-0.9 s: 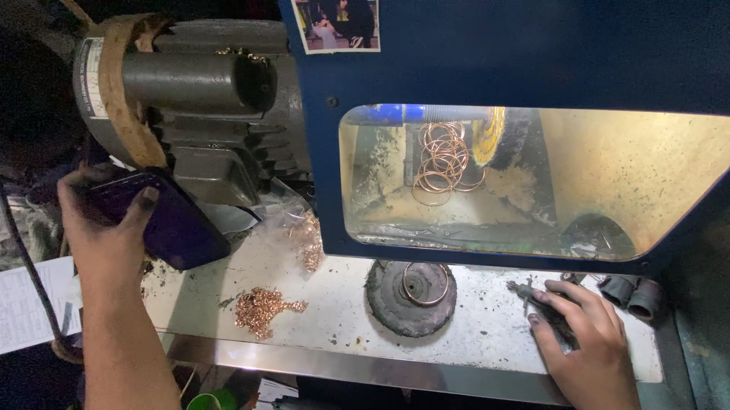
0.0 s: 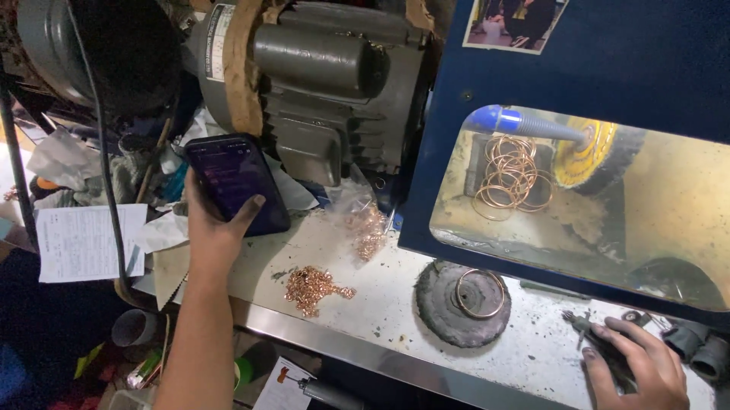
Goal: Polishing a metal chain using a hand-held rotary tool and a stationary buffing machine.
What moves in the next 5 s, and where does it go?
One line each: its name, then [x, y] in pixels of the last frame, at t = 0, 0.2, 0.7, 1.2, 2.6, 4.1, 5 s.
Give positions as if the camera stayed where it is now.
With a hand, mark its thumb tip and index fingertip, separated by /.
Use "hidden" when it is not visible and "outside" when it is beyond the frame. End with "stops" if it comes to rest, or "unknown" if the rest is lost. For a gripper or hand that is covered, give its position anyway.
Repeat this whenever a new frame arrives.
left hand: [257, 195]/[207, 156] [243, 177]/[207, 150] [236, 168]/[201, 140] [249, 187]/[204, 153] [244, 188]/[188, 151] [288, 203]/[221, 161] [292, 202]/[217, 148]

